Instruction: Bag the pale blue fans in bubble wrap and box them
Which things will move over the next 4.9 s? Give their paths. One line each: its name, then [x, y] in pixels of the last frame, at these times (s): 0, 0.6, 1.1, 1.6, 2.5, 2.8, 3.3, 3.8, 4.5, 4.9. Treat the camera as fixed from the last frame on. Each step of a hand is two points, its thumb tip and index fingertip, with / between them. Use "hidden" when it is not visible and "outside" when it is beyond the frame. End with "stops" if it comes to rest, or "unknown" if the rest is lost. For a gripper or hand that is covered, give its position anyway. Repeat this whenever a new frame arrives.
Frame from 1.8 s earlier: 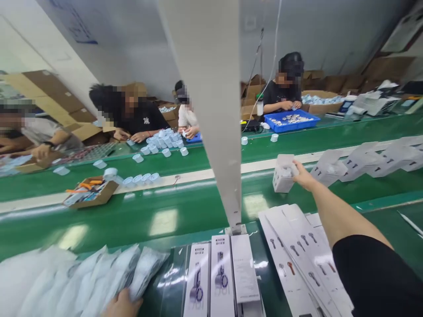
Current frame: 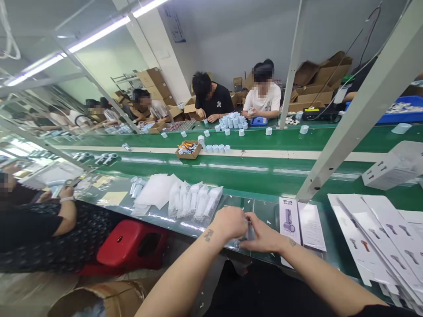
white fan box: [250, 234] [370, 206] [370, 182] [371, 164] stops
white fan box: [289, 224] [289, 224] [289, 224] [289, 224] [266, 216] [269, 223] [267, 222] [268, 234] [315, 182] [333, 162]
bubble-wrapped fan: [249, 229] [389, 198] hidden hidden hidden hidden hidden hidden hidden hidden
bubble-wrapped fan: [212, 203] [212, 203] [212, 203] [213, 201] [214, 203] [246, 208] [269, 218] [281, 227] hidden hidden
left hand: [244, 226]/[243, 222] [250, 209]/[250, 203] [219, 222]/[221, 225] [215, 214]/[211, 214] [199, 207]/[203, 206] [235, 207]/[236, 207] [263, 225]/[261, 223] [265, 228]/[269, 221] [205, 200]/[202, 204] [206, 211]/[198, 206]
right hand: [243, 241]/[242, 218] [388, 213]/[393, 183] unknown

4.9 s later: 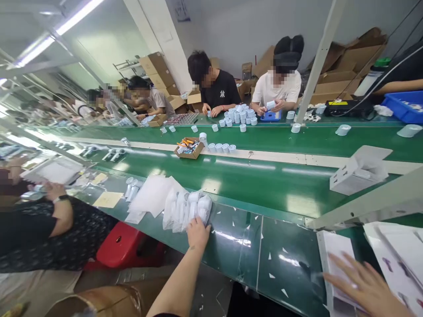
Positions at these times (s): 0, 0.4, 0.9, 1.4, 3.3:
white fan box: [338, 269] [274, 251] [259, 237] [291, 268] outside
bubble-wrapped fan: [204, 210] [205, 214] [224, 246] [272, 265] outside
left hand: [207, 226]/[198, 218] [205, 232]/[198, 229] [204, 254]/[209, 242] [251, 250]/[249, 249] outside
right hand: [363, 300]/[329, 276] [294, 250]/[286, 246] [265, 259]/[262, 235] [287, 269]/[282, 236] outside

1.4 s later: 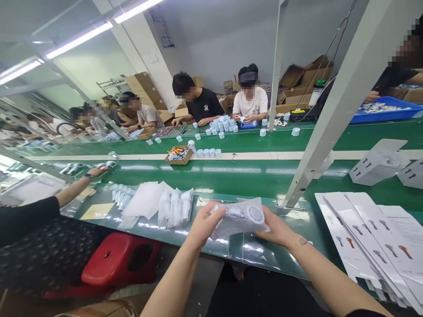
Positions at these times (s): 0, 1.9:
white fan box: [259, 227] [294, 236]
bubble-wrapped fan: [239, 217] [299, 244]
left hand: [224, 208]/[224, 211] [296, 256]/[303, 239]
right hand: [256, 229]/[253, 207] [306, 263]/[297, 238]

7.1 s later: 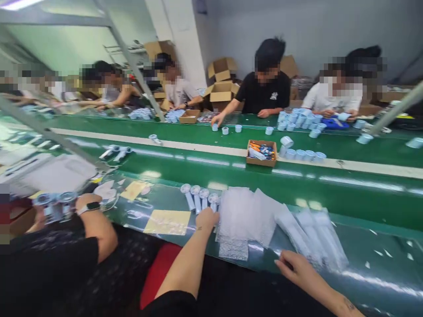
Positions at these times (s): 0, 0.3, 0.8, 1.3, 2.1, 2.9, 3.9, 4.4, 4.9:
bunch of bubble-wrapped fans: [311, 236] [311, 236] [311, 236] [311, 236] [311, 236] [311, 236] [310, 235] [332, 239] [324, 235]
pale blue handheld fan: [235, 218] [249, 221] [314, 255] [324, 264] [313, 260] [366, 266] [333, 238] [345, 242] [364, 248]
bubble wrap bag: hidden [268, 213] [265, 216] [264, 218] [285, 225] [362, 268] [333, 236] [346, 241] [365, 248]
right hand: [276, 263]/[286, 274] [282, 228]/[275, 229] [311, 243]/[305, 243] [321, 252]/[315, 253] [311, 249]/[313, 250] [373, 256]/[349, 256] [342, 230]/[336, 227] unknown

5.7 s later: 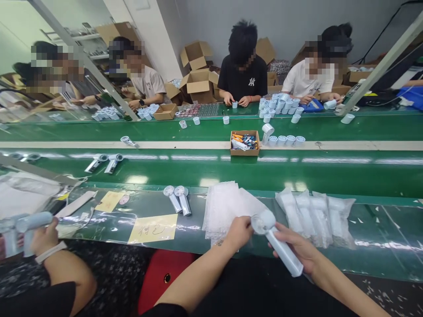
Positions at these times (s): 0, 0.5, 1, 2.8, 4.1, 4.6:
pale blue handheld fan: [276, 242] [286, 243] [302, 255] hidden hidden hidden
pale blue handheld fan: [183, 199] [183, 199] [183, 199] hidden [294, 246] [300, 249]
bubble wrap bag: [248, 208] [259, 204] [263, 208] hidden hidden hidden
bubble wrap bag: hidden hidden hidden [226, 211] [257, 206] [269, 205]
left hand: [251, 226]/[253, 231] [263, 221]/[267, 221] [276, 230]/[281, 229] unknown
right hand: [273, 233]/[269, 224] [282, 235]/[278, 229] [293, 235]/[287, 227] unknown

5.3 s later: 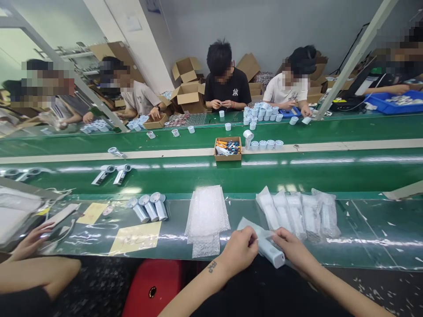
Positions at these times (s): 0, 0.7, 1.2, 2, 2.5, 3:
pale blue handheld fan: [268, 249] [305, 212] hidden hidden hidden hidden
pale blue handheld fan: [159, 205] [159, 205] [158, 206] [245, 229] [241, 242] [254, 243]
bubble wrap bag: [256, 236] [304, 212] hidden hidden hidden hidden
bubble wrap bag: [208, 211] [208, 211] [208, 211] [208, 213] [219, 209] [232, 208]
left hand: [252, 241]/[255, 243] [248, 225]/[250, 225] [162, 212]/[160, 214] [208, 230]/[211, 234] [222, 221]/[224, 227] [231, 225]/[236, 230]
right hand: [270, 235]/[277, 242] [302, 213]/[311, 206] unknown

